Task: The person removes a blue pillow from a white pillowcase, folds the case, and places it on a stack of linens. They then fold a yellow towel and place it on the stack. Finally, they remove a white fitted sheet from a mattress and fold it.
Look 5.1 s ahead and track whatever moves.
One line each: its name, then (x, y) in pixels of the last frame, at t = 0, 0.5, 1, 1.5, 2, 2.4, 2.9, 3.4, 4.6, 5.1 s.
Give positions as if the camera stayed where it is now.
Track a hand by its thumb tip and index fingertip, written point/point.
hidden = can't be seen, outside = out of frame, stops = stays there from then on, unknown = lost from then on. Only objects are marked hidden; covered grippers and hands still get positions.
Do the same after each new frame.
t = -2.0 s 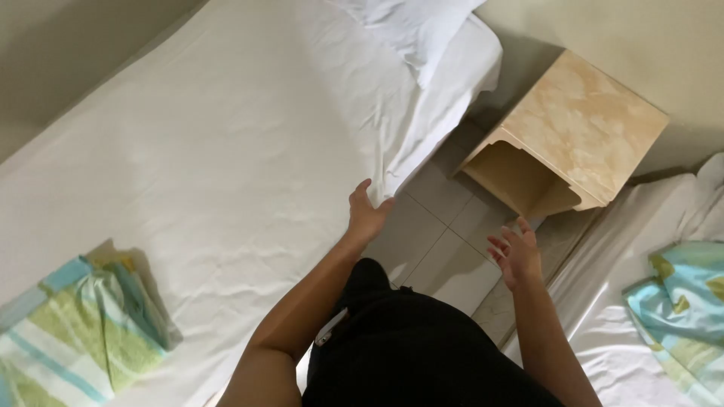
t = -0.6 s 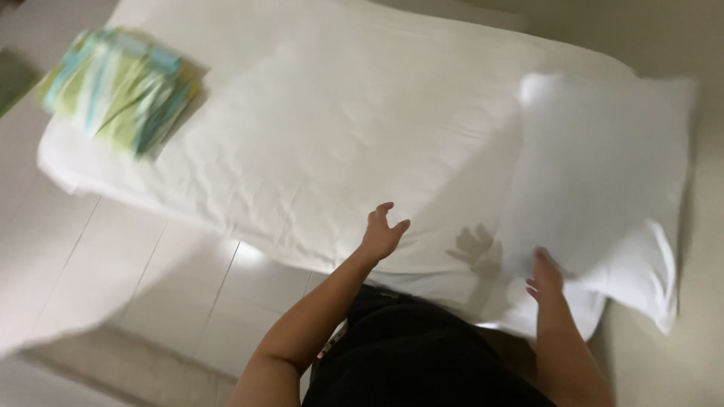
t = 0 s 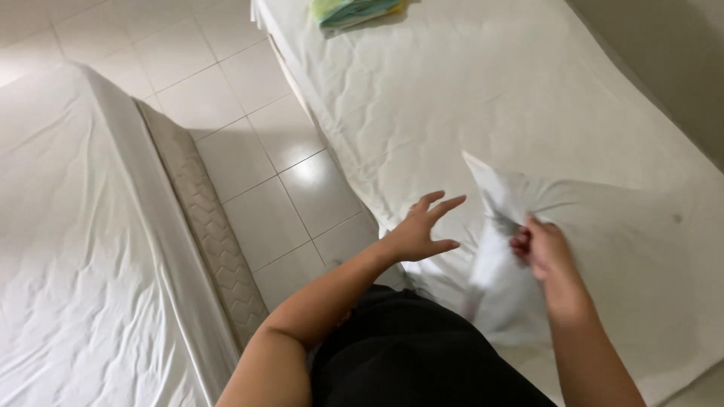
white pillowcase: (566, 254) (387, 211) (287, 199) (310, 178) (299, 134) (314, 142) (304, 143) (226, 104) (34, 67) outside
left hand: (456, 248)/(462, 198) (327, 223)/(262, 173) (223, 193)/(210, 179) (266, 155)/(223, 120) (287, 135)/(282, 105) (211, 122)/(200, 105) (206, 138)/(193, 122) (105, 140)/(95, 132) outside (34, 13)/outside
right hand: (531, 214)/(526, 233) (353, 212)/(361, 237) (230, 249)/(231, 224) (307, 166)/(298, 131) (331, 94)/(329, 87) (392, 137)/(418, 142) (385, 141)/(395, 157) (318, 62)/(324, 68) (134, 0)/outside outside

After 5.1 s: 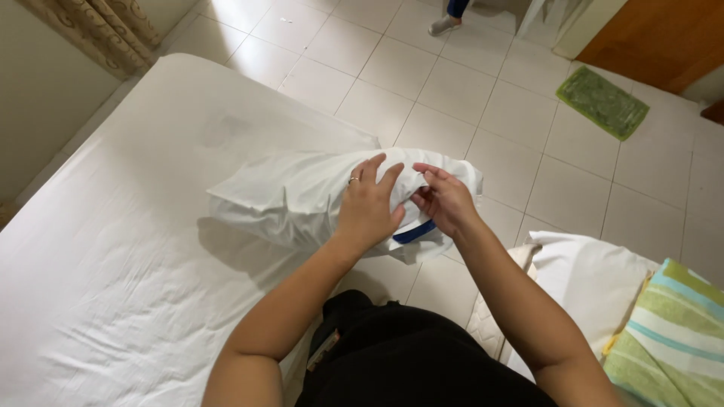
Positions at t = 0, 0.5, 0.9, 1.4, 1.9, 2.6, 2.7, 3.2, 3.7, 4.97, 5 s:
white pillowcase: (322, 201) (333, 201) (333, 181) (333, 188) (336, 189) (310, 178) (308, 194) (356, 169) (360, 211) (210, 130) (201, 128)
blue pillow with Z pattern: (413, 233) (392, 181) (391, 151) (406, 158) (391, 140) (360, 149) (363, 164) (398, 194) (406, 203) (346, 142) (343, 145)
left hand: (400, 206)/(400, 164) (349, 125)/(356, 120) (355, 106)/(355, 102) (393, 130)/(384, 127) (371, 126)/(380, 124) (343, 109)/(342, 62) (380, 111)/(389, 68) (388, 89)/(394, 79) (388, 108)/(397, 110) (237, 102)/(236, 98) (228, 101)/(226, 98)
right hand: (429, 169)/(416, 164) (378, 182)/(383, 154) (379, 165)/(386, 142) (391, 148)/(399, 123) (404, 140)/(405, 139) (407, 126)/(395, 137) (401, 136)/(395, 155) (413, 183)/(414, 194) (414, 229)/(436, 229) (428, 182)/(433, 173) (420, 187)/(425, 178)

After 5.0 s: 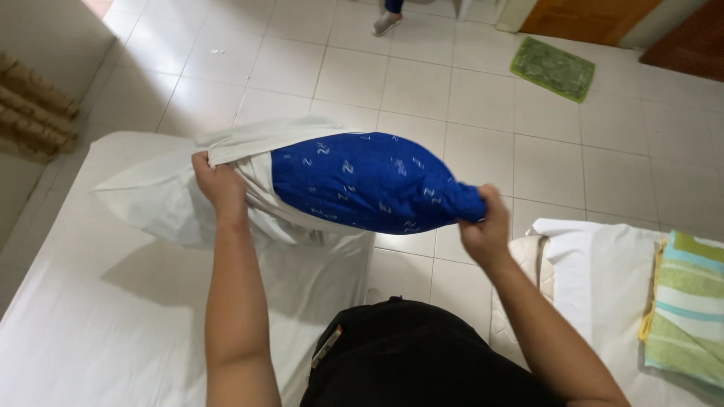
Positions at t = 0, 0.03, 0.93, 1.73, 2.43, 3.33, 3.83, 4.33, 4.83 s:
white pillowcase: (204, 192) (195, 193) (258, 195) (261, 223) (252, 238) (295, 194) (280, 217) (277, 222) (295, 239)
blue pillow with Z pattern: (362, 183) (357, 184) (375, 219) (378, 238) (368, 243) (404, 249) (397, 239) (397, 238) (393, 230)
left hand: (226, 155)/(224, 150) (218, 157)/(215, 154) (314, 199)/(311, 184) (346, 208)/(351, 192) (316, 206)/(312, 178) (360, 212)/(353, 193) (330, 190)/(327, 181) (319, 194)/(321, 166) (328, 194)/(318, 188)
right hand: (458, 209)/(464, 201) (448, 214)/(453, 204) (382, 253)/(377, 220) (389, 267)/(377, 246) (388, 285)/(386, 264) (384, 224)/(380, 209) (385, 252)/(377, 235) (395, 257)/(383, 241) (397, 242)/(395, 214)

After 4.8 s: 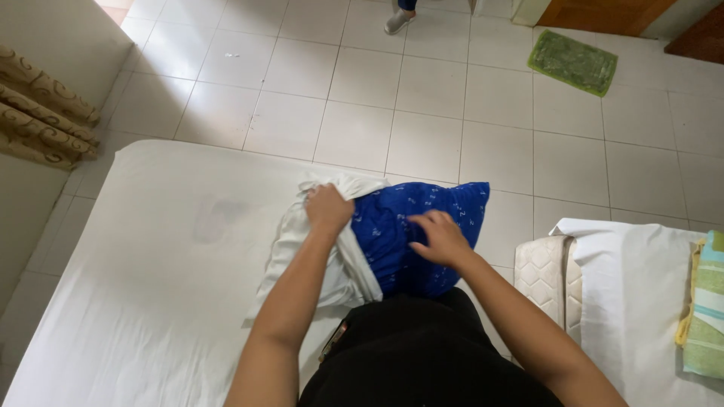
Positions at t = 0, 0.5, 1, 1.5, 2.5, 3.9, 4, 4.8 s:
white pillowcase: (311, 249) (319, 249) (318, 249) (373, 237) (134, 388) (274, 289) (283, 288) (291, 305)
blue pillow with Z pattern: (409, 235) (423, 235) (429, 246) (481, 268) (307, 266) (234, 348) stops
left hand: (342, 201)/(331, 195) (361, 214)/(353, 201) (377, 213)/(377, 204) (365, 195)/(369, 190) (135, 385)/(97, 387) (163, 283)/(149, 280) (181, 285)/(159, 278) (256, 345)/(250, 336)
right hand: (415, 248)/(411, 219) (388, 247)/(375, 221) (394, 240)/(400, 209) (472, 264)/(454, 232) (296, 212)/(288, 183) (392, 217)/(393, 217) (404, 215)/(406, 215) (345, 240)/(354, 235)

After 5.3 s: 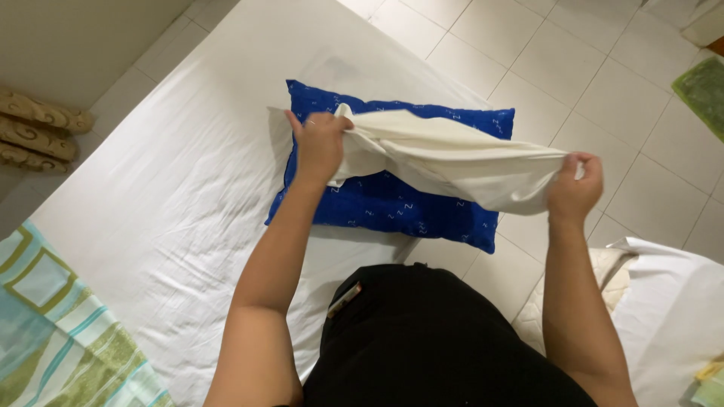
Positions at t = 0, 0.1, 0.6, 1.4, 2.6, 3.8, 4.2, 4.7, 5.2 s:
white pillowcase: (441, 158) (448, 154) (435, 157) (428, 161) (449, 165) (568, 355) (535, 379) (530, 371) (499, 350)
left hand: (339, 127)/(350, 128) (329, 129)/(341, 130) (389, 192)/(393, 190) (438, 186)/(448, 173) (426, 203)/(427, 202) (551, 222)/(553, 202) (516, 260)/(532, 257) (480, 276)/(489, 271) (478, 280)/(488, 282)
right hand: (571, 151)/(571, 154) (584, 149)/(582, 152) (553, 169)/(557, 161) (547, 191)/(549, 185) (534, 162)/(543, 144) outside outside outside (562, 385)/(568, 372)

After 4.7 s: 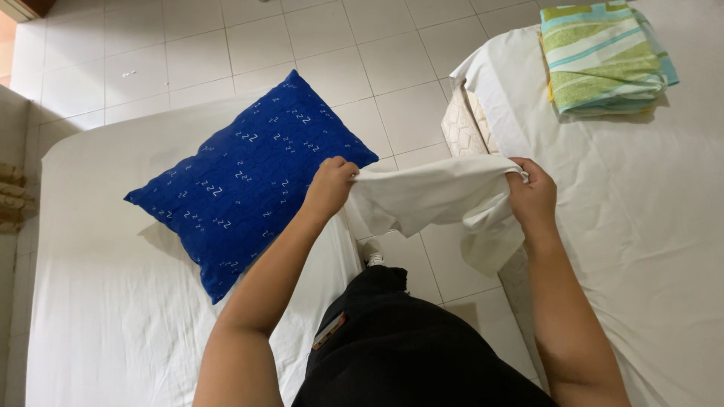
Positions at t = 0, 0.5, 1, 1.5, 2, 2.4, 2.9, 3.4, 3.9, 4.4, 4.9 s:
white pillowcase: (439, 201) (423, 214) (391, 227) (396, 219) (423, 205) (421, 140) (415, 99) (427, 94) (419, 83) (401, 101) (271, 43)
left hand: (357, 183)/(358, 175) (363, 188)/(372, 184) (397, 199)/(406, 191) (390, 216)/(400, 199) (380, 218)/(401, 188) (349, 130)/(360, 119) (336, 84)/(343, 72) (370, 83)/(359, 77) (338, 63)/(334, 55) (313, 125)/(308, 128) (124, 103)/(101, 105)
right hand: (507, 170)/(505, 163) (474, 193)/(471, 183) (425, 198)/(419, 193) (424, 191)/(426, 190) (461, 166)/(457, 167) (520, 100)/(517, 104) (516, 62)/(515, 65) (518, 26)/(520, 32) (506, 1)/(505, 6) (414, 22)/(416, 15) outside

